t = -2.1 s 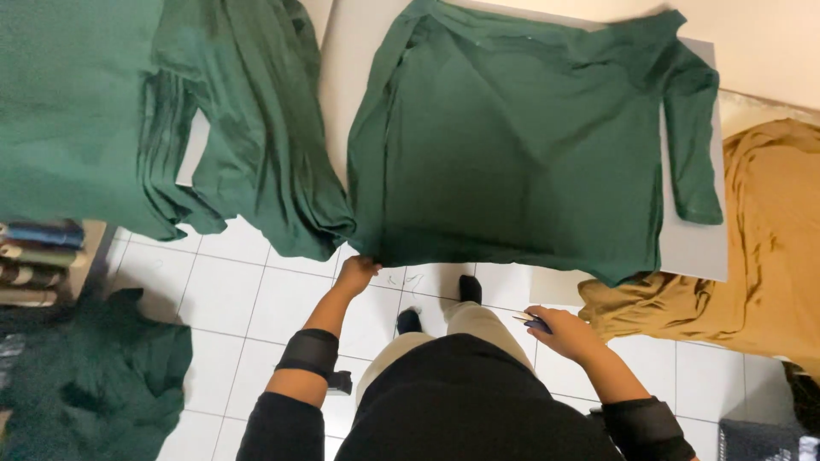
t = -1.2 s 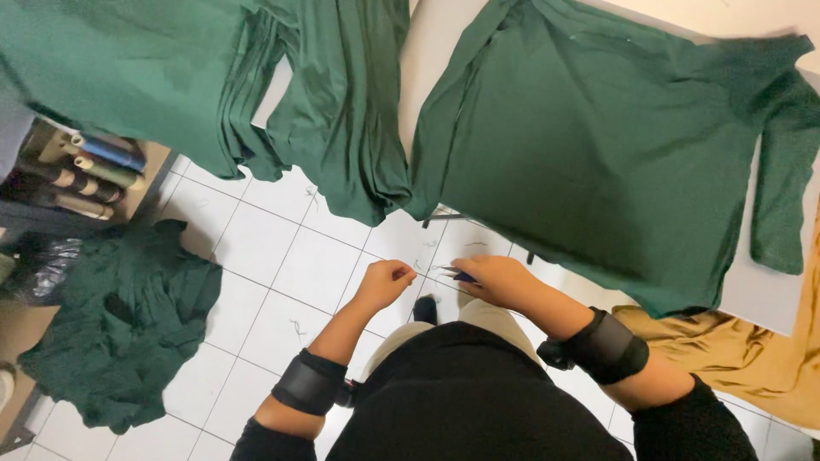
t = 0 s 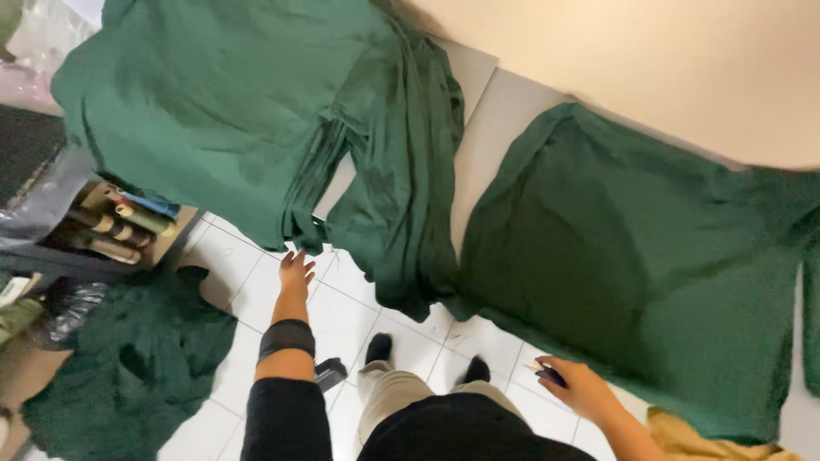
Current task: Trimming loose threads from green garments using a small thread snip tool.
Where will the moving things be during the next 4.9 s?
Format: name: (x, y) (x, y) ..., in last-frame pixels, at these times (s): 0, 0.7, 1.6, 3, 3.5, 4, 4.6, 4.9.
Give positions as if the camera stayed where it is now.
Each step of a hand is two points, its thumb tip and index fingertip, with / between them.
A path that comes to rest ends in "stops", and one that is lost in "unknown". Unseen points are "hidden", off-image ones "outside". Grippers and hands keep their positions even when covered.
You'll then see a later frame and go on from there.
blue thread snips: (548, 373) (466, 360) (479, 387) (267, 300) (262, 298) (295, 308) (360, 307) (359, 293)
left hand: (303, 249)/(295, 247) (300, 292)/(306, 284) (287, 268)/(291, 267) (264, 309)/(271, 305) (266, 311)/(272, 309) (286, 324)/(280, 336) (342, 252)/(340, 256) (328, 267)/(331, 271)
right hand: (540, 380)/(538, 362) (459, 367)/(458, 346) (473, 395)/(476, 373) (286, 305)/(267, 295) (275, 304)/(258, 294) (307, 310)/(291, 302) (371, 314)/(360, 300) (363, 303)/(357, 286)

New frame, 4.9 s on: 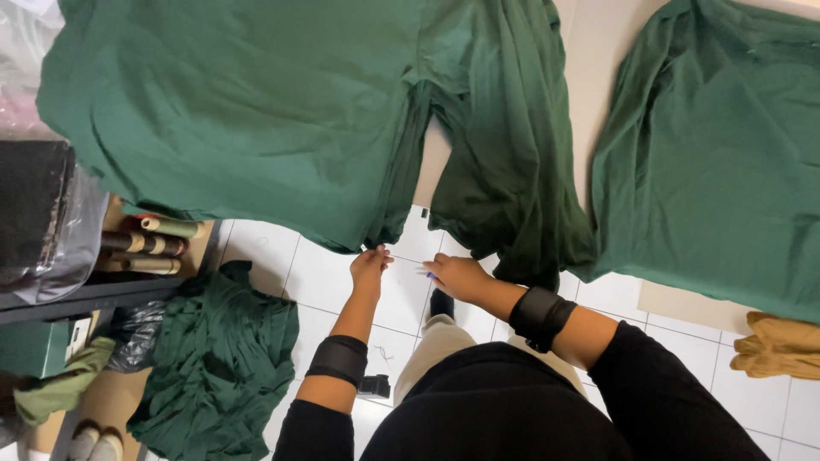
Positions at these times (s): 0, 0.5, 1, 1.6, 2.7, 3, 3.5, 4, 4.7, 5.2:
blue thread snips: (428, 271) (395, 262) (377, 261) (383, 258) (413, 253) (400, 242) (385, 246) (384, 249) (437, 277) (568, 318)
left hand: (383, 247)/(386, 250) (381, 260)/(383, 260) (379, 268)/(382, 265) (377, 268)/(379, 264) (393, 236)/(394, 235) (384, 246)/(389, 240) (384, 252)/(382, 251) (384, 257)/(381, 258) (358, 221)/(356, 218) (404, 273)/(406, 265)
right hand: (435, 282)/(425, 265) (417, 267)/(392, 253) (398, 265)/(376, 255) (403, 260)/(380, 252) (433, 258)/(411, 245) (421, 250)/(398, 235) (408, 253)/(384, 240) (400, 253)/(381, 244) (449, 275)/(433, 267) (565, 324)/(565, 317)

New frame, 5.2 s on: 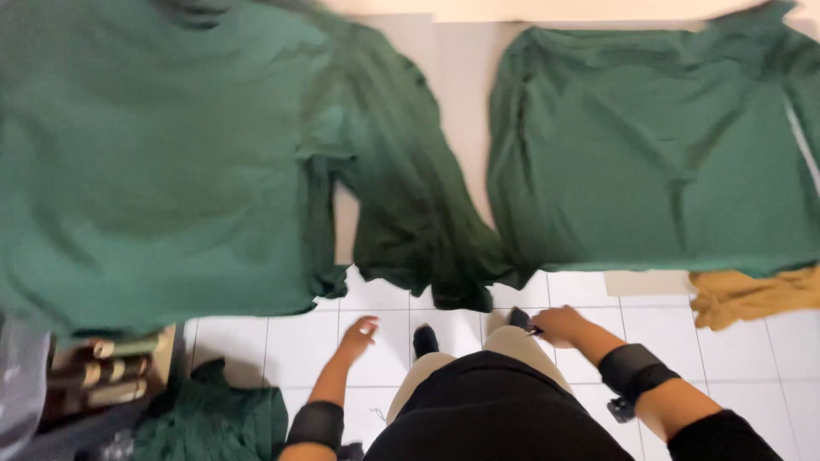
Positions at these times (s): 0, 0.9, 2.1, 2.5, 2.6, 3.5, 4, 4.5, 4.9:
blue thread snips: (534, 330) outside outside (789, 43) (797, 38) outside stops
dark green long-sleeved top: (653, 154) (653, 154) (653, 154) (653, 154) (653, 154) (653, 154) (599, 167) (608, 179) (591, 191)
left hand: (378, 327)/(378, 318) (478, 274)/(475, 240) unknown
right hand: (536, 337)/(534, 330) (813, 234)/outside outside/(815, 26) (768, 67)/(772, 45) (776, 67)/(781, 46) (682, 321)/(670, 312) (585, 324)/(580, 299) (603, 318)/(605, 313) (623, 281)/(635, 264)

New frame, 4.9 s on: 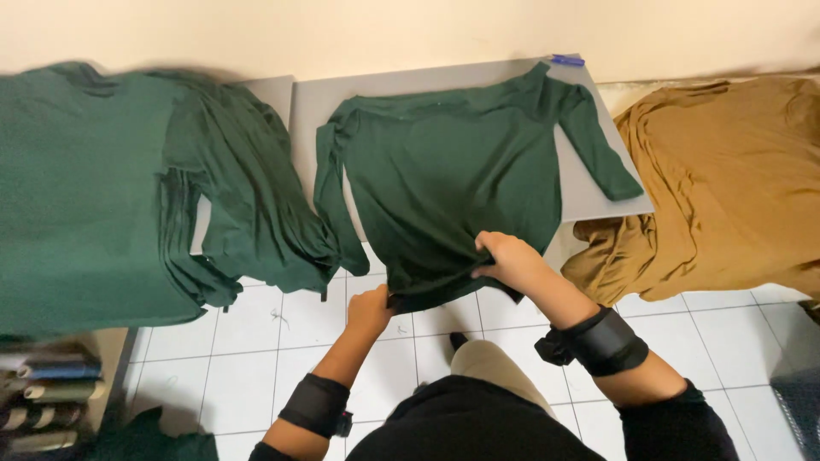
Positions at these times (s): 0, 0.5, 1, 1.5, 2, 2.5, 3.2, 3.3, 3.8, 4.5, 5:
dark green long-sleeved top: (451, 190) (455, 179) (470, 198) (474, 228) (477, 235) (493, 229) (464, 216) (477, 209) (448, 202) (394, 172) (409, 122)
left hand: (397, 307)/(389, 292) (434, 235)/(435, 215) (452, 226)/(460, 209) (458, 214)/(460, 200) (455, 193)/(460, 170) (462, 229)/(462, 234) (272, 170)/(282, 171) (311, 187)/(319, 189) (452, 194)/(437, 166) (391, 130)/outside outside
right hand: (480, 262)/(487, 245) (470, 246)/(468, 225) (499, 224)/(489, 207) (502, 220)/(492, 211) (515, 240)/(487, 235) (519, 231)/(498, 209) (669, 169)/(673, 163) (660, 163)/(670, 155) (462, 290)/(444, 265) (494, 219)/(483, 160) (537, 18)/(525, 15)

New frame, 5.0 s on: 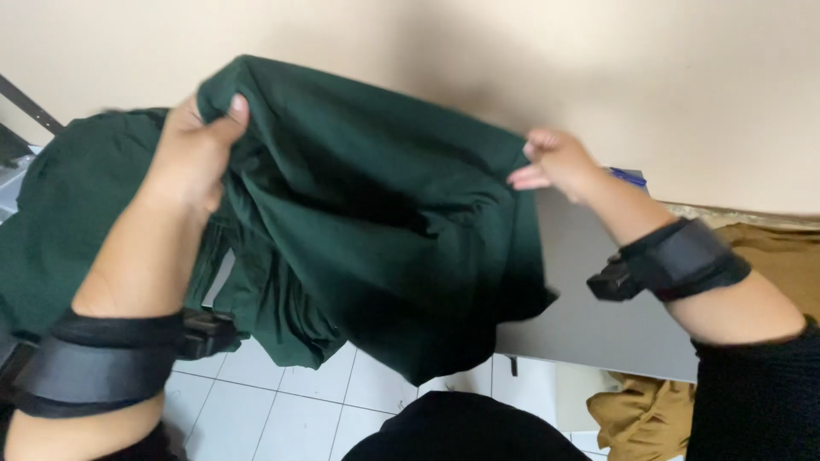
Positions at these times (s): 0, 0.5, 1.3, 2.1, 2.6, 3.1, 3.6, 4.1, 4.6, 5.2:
dark green long-sleeved top: (391, 218) (405, 92) (466, 240) (469, 240) (437, 207) (424, 239) (447, 260) (470, 269) (479, 278) (485, 268)
left hand: (251, 105)/(256, 92) (228, 85)/(245, 63) (360, 270)/(344, 242) (425, 204)/(421, 198) (394, 178)/(389, 180) (362, 202)/(363, 204) (375, 224)/(370, 212) (344, 251)/(342, 250) (385, 230)/(387, 214) (403, 198)/(407, 200)

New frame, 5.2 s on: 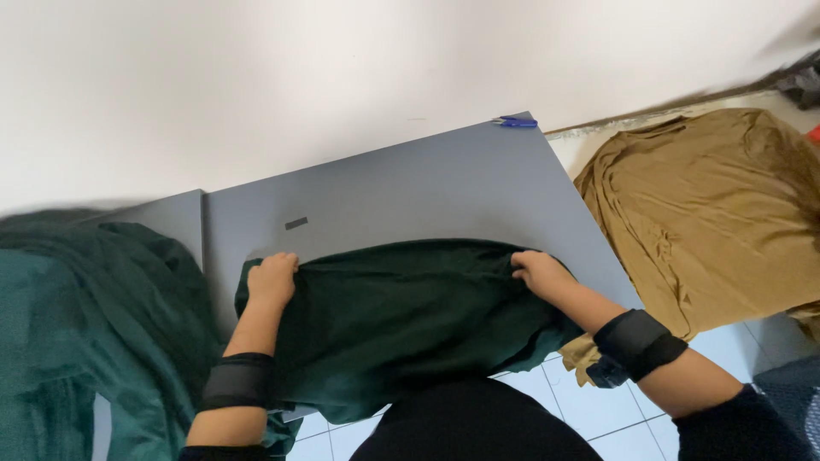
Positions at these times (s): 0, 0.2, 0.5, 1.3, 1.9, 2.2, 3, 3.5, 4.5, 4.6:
dark green long-sleeved top: (404, 320) (399, 288) (394, 294) (396, 291) (376, 290) (378, 297) (392, 301) (386, 301) (393, 321) (393, 325)
left hand: (290, 271)/(295, 269) (211, 246)/(217, 241) (204, 315)/(210, 313) (276, 328)/(269, 321) (182, 332)/(183, 333) (247, 343)/(233, 330) (329, 339)/(325, 329) (326, 337)/(322, 327) (308, 330)/(302, 320) (334, 332)/(325, 318)
right hand: (518, 275)/(515, 266) (576, 205)/(571, 198) (562, 260)/(555, 252) (503, 298)/(501, 290) (578, 233)/(579, 230) (539, 296)/(536, 280) (525, 300)/(527, 292) (524, 301)/(517, 291) (546, 301)/(544, 292) (543, 300)/(539, 293)

